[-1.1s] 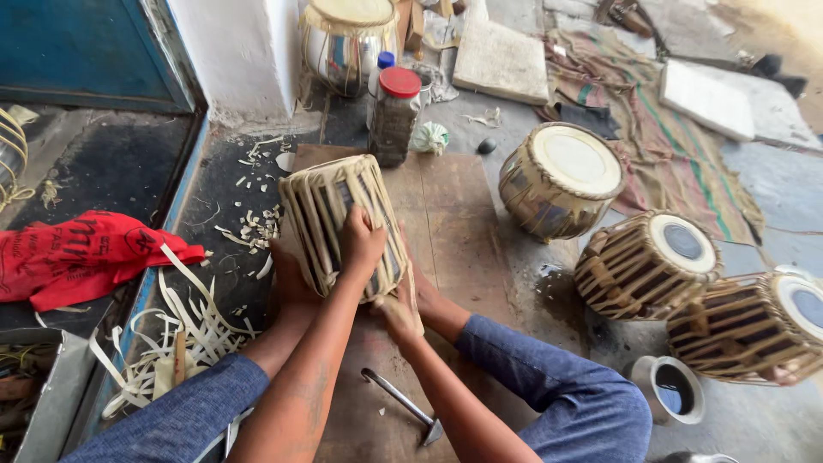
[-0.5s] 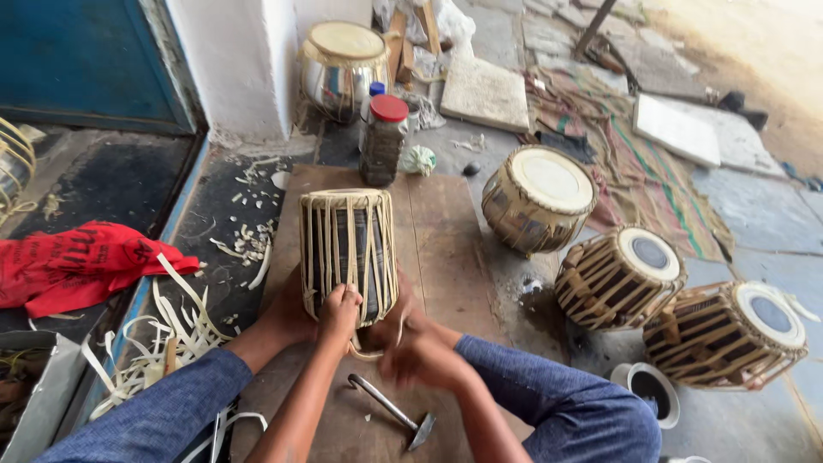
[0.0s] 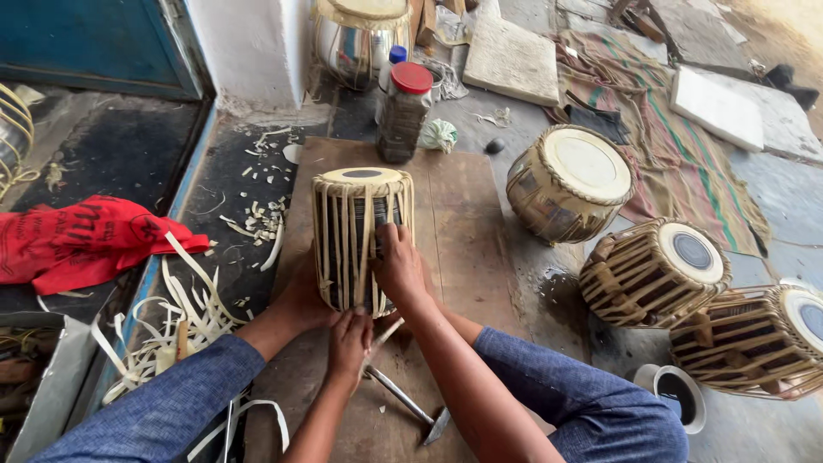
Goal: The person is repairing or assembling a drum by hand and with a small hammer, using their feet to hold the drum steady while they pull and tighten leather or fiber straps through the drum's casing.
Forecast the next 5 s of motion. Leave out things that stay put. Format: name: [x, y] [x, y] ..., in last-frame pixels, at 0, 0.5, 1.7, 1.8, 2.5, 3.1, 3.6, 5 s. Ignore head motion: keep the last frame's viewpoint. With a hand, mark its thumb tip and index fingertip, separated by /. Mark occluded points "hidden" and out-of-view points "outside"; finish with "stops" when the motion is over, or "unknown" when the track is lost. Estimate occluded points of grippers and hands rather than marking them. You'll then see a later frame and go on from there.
small dark tabla drum with laces: [361, 239] [346, 224] [361, 228] [361, 228] [363, 227] [358, 234] [357, 226] [347, 190]
long rawhide lacing strap: [379, 337] [347, 300] [360, 298] [406, 266] [370, 121] [381, 236] [387, 337] [405, 227]
left hand: [341, 262]/[352, 275] [343, 338]/[354, 353] [327, 342]/[360, 323] [354, 303]/[376, 274] [386, 151]/[364, 166] [368, 150]/[355, 170] [364, 132]/[349, 153] [349, 215]/[371, 200]
right hand: [375, 255]/[379, 230] [372, 263]/[382, 233] [420, 206]/[403, 204] [415, 224]/[403, 220] [379, 238]/[392, 231] [390, 253]/[381, 261] [369, 290]/[362, 250] [396, 218]/[390, 213]

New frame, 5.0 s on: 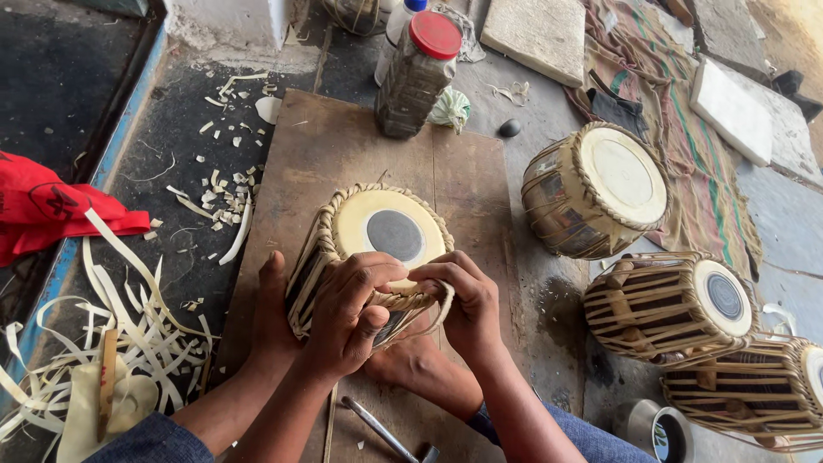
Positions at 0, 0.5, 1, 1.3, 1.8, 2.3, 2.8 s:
small dark tabla drum with laces: [373, 257] [370, 252] [380, 274] [378, 268] [388, 259] [377, 290] [335, 291]
long rawhide lacing strap: [440, 309] [400, 347] [375, 346] [356, 361] [355, 350] [356, 405] [333, 388]
left hand: [381, 310]/[401, 268] [385, 288]/[395, 260] [418, 289]/[409, 272] [408, 253]/[409, 252] [398, 280]/[418, 256] [367, 306]/[362, 294] [345, 324]/[345, 336]
right hand: [422, 281]/[416, 274] [407, 284]/[408, 279] [420, 314]/[430, 320] [409, 308]/[411, 294] [392, 341]/[402, 340] [404, 327]/[410, 317] [385, 287]/[370, 289]

